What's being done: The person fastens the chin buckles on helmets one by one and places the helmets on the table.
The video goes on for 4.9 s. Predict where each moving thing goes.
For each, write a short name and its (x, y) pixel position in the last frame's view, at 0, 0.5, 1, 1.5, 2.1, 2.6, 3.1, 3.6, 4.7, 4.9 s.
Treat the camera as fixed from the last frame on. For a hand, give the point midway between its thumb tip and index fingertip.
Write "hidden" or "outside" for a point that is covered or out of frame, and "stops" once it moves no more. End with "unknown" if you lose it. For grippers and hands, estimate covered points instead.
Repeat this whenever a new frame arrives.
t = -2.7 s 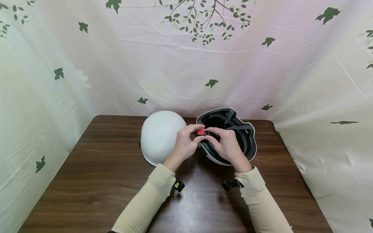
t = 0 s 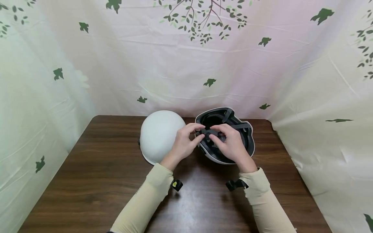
left hand: (207, 132) (208, 142) (201, 138) (200, 137) (201, 141) (201, 145) (204, 148) (205, 150) (237, 129) (236, 129)
right hand: (214, 133) (228, 128) (251, 128) (250, 132) (253, 129) (251, 127) (243, 129) stops

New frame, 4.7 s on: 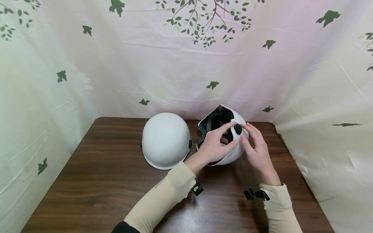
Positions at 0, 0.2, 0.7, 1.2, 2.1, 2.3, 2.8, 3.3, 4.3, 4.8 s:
left hand: (241, 133) (240, 133) (238, 136) (230, 134) (219, 132) (220, 133) (218, 132) (214, 129) (208, 126) (205, 129)

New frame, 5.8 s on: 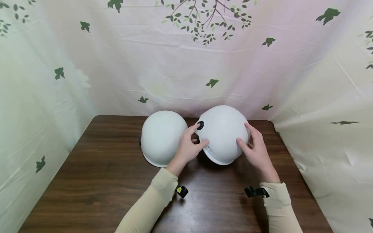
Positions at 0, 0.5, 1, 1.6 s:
right hand: (245, 132) (245, 133) (242, 135) (237, 140)

